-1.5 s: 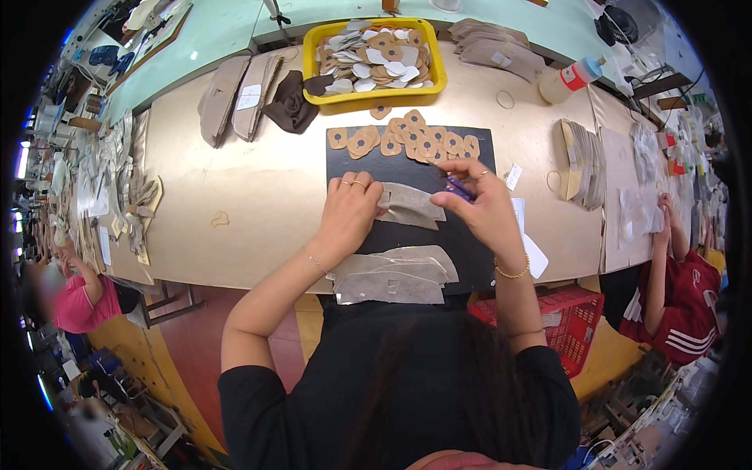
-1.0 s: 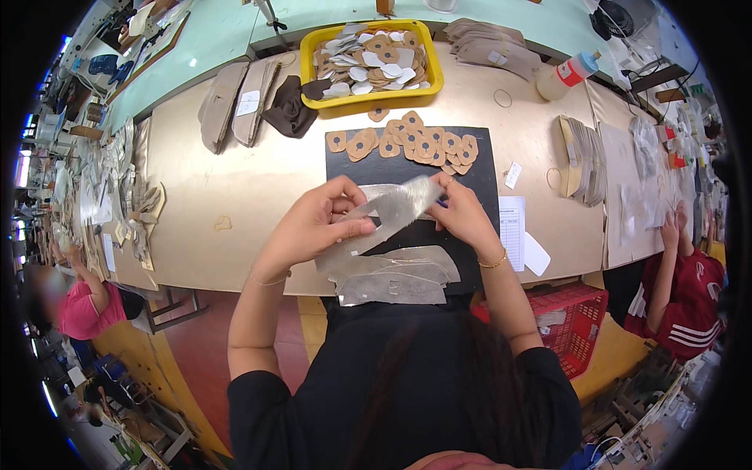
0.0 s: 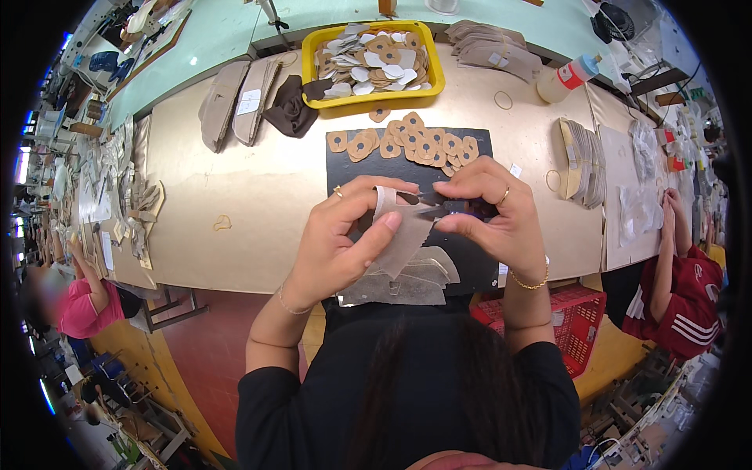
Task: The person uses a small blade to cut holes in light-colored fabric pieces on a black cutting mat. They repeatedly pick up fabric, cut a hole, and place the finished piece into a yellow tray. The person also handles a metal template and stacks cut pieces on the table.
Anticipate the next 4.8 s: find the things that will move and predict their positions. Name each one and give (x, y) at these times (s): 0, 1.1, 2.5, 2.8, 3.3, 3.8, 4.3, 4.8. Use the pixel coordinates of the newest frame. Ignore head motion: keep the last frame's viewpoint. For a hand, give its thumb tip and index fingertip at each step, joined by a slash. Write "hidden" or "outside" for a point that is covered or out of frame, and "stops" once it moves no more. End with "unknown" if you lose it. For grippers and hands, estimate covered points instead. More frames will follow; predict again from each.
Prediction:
small purple-handled thread snips: (447, 207) (444, 212) (451, 203) (450, 209) (450, 221) (447, 232) stops
curved beige fabric piece with a hole: (395, 226) (402, 232) (407, 211) (406, 213) (403, 232) (399, 234) (402, 237) (404, 240)
left hand: (395, 217)/(407, 208) (407, 225)/(418, 224) (397, 224)/(402, 209) (396, 225)/(404, 212) (396, 240)/(409, 228) (392, 250)/(405, 241) (392, 250)/(407, 245) (394, 252)/(409, 247)
right hand: (434, 227)/(439, 189) (436, 226)/(442, 200) (438, 221)/(456, 197) (438, 227)/(451, 202) (439, 245)/(451, 211) (440, 249)/(449, 220) stops

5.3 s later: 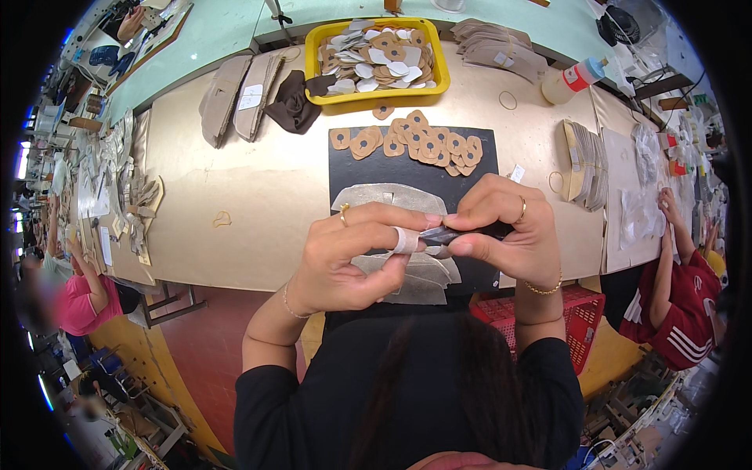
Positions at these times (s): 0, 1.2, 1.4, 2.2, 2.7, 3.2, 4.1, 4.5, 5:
small purple-handled thread snips: (451, 235) (481, 219) (462, 227) (452, 238) (454, 241) (498, 214) (483, 203) (481, 206) (439, 215)
curved beige fabric piece with a hole: (409, 242) (418, 247) (414, 254) (415, 285) (411, 284) (414, 293) (399, 282) stops
curved beige fabric piece with a hole: (390, 195) (390, 195) (390, 195) (390, 195) (390, 195) (390, 195) (399, 201) (405, 201) (386, 208)
left hand: (395, 254)/(413, 250) (402, 256)/(411, 251) (398, 258)/(407, 248) (400, 266)/(412, 255) (398, 262)/(412, 259) (407, 229)/(416, 277) (379, 213)/(374, 191) (377, 210)/(374, 195) (380, 239)/(385, 229)
right hand: (445, 256)/(450, 227) (461, 242)/(465, 215) (448, 248)/(452, 218) (446, 262)/(450, 227) (447, 258)/(454, 230) (473, 237)/(486, 196) (460, 209)/(465, 190) (456, 212)/(461, 191) (417, 215)/(423, 209)

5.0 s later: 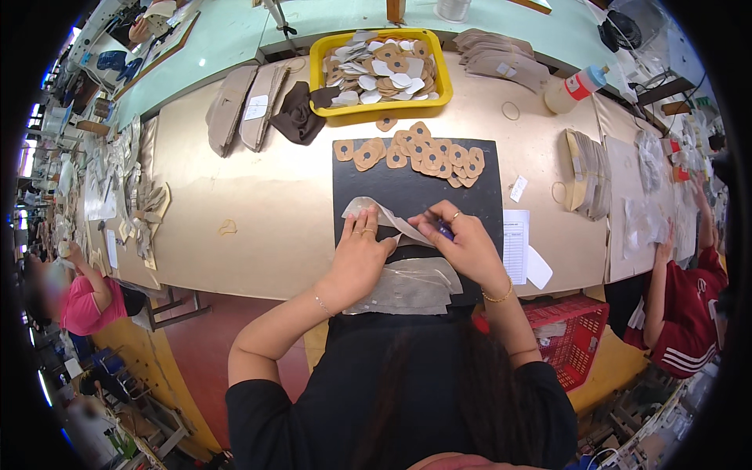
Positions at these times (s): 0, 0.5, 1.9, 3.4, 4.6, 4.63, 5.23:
small purple-handled thread snips: (441, 227) (439, 219) (449, 227) (465, 218) (457, 226) stops
curved beige fabric piece with a hole: (388, 220) (402, 245) (402, 233) (410, 207) (411, 225) stops
left hand: (383, 249)/(388, 239) (376, 253)/(376, 242) (402, 226)/(416, 219) (403, 229)/(409, 215) (400, 244)/(404, 236) stops
right hand: (419, 226)/(424, 220) (425, 222)/(434, 209) (434, 241)/(440, 212) (442, 230)/(454, 203) (443, 236)/(454, 216) stops

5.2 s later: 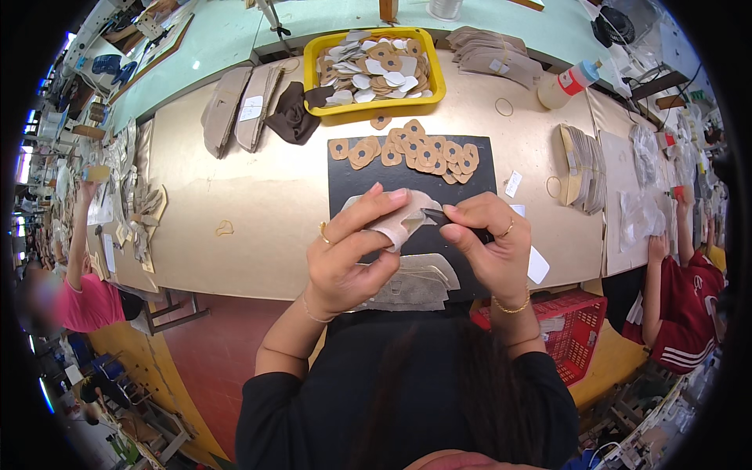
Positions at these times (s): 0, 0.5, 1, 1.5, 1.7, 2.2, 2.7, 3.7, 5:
small purple-handled thread snips: (451, 219) (441, 236) (439, 238) (439, 241) (440, 238) (435, 240) (436, 245) (439, 247) (480, 214)
curved beige fabric piece with a hole: (407, 219) (401, 242) (399, 243) (400, 244) (402, 246) (407, 276) (410, 283) (402, 289) (392, 293)
left hand: (392, 236)/(395, 232) (398, 252)/(396, 249) (391, 258)/(400, 251) (391, 263)/(403, 255) (393, 263)/(405, 257) (390, 271)/(397, 254) (385, 270)/(399, 257) (387, 266)/(405, 259) (388, 245)/(415, 286)
right hand: (437, 233)/(446, 213) (438, 253)/(446, 228) (439, 254)/(445, 234) (442, 256)/(447, 237) (441, 253)/(446, 232) (432, 258)/(431, 230) (435, 260)/(439, 234) (442, 261)/(452, 241) (475, 226)/(478, 209)

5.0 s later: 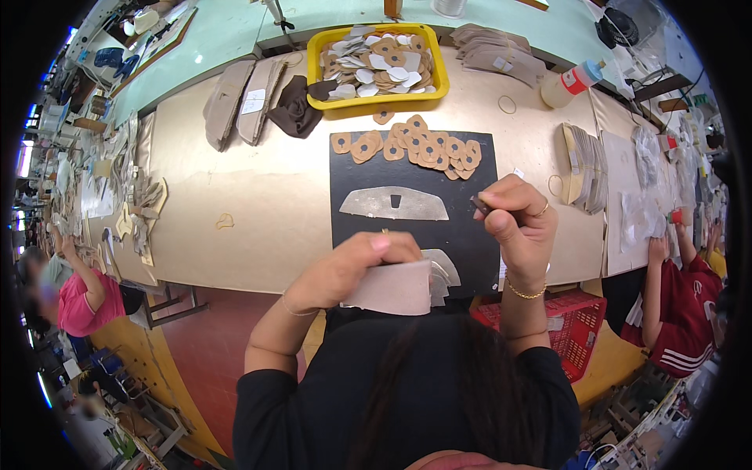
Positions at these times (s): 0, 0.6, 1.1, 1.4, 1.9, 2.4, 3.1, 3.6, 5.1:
small purple-handled thread snips: (483, 208) (492, 207) (500, 199) (500, 183) (447, 245) (448, 216) (443, 216) (438, 218) (448, 214)
curved beige fabric piece with a hole: (394, 202) (394, 202) (414, 195) (401, 183) (395, 192) (391, 229) (392, 232) (396, 236) (393, 214)
left hand: (390, 238)/(416, 280) (389, 255)/(377, 228) (383, 212)/(384, 200) (379, 205)/(386, 206) (393, 198)/(396, 182) (401, 243)/(415, 219) (405, 235)/(421, 226) (409, 239)/(420, 237) (397, 218)/(406, 202)
right hand: (478, 221)/(481, 203) (489, 221)/(489, 198) (459, 218)/(475, 174) (457, 193)/(476, 142) (423, 261)/(416, 231) (433, 234)/(443, 202) (432, 234)/(442, 211) (434, 232)/(445, 214) (420, 225)/(438, 195)

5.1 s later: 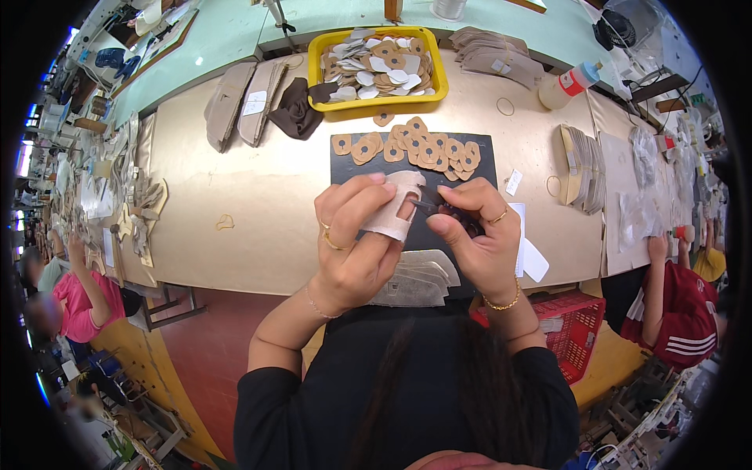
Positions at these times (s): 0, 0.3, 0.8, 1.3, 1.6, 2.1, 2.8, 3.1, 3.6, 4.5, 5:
small purple-handled thread snips: (449, 213) (448, 209) (451, 206) (442, 219) (442, 221) (441, 227) (443, 231) (471, 222) (443, 236) (449, 240) (447, 248)
curved beige fabric piece with a hole: (397, 207) (400, 208) (404, 209) (396, 223) (399, 222) (401, 227) (406, 232) (418, 246) (426, 268) (415, 283) (406, 289)
left hand: (399, 217)/(407, 200) (396, 221)/(412, 207) (394, 225)/(408, 213) (393, 237)/(410, 227) (392, 236)/(409, 231) (392, 241)/(410, 237) (396, 246)/(415, 245) (404, 261)/(414, 248) (406, 271)/(424, 251) (407, 267)/(428, 258) (409, 270)/(429, 270)
right hand: (421, 224)/(439, 194) (424, 222)/(442, 199) (433, 220)/(450, 200) (430, 237)/(442, 210) (436, 236)/(447, 216) (437, 243)/(446, 221) (442, 247)/(448, 224) (459, 240)/(462, 217) (441, 251)/(449, 231) (448, 258)/(454, 231) (450, 269)/(455, 237)

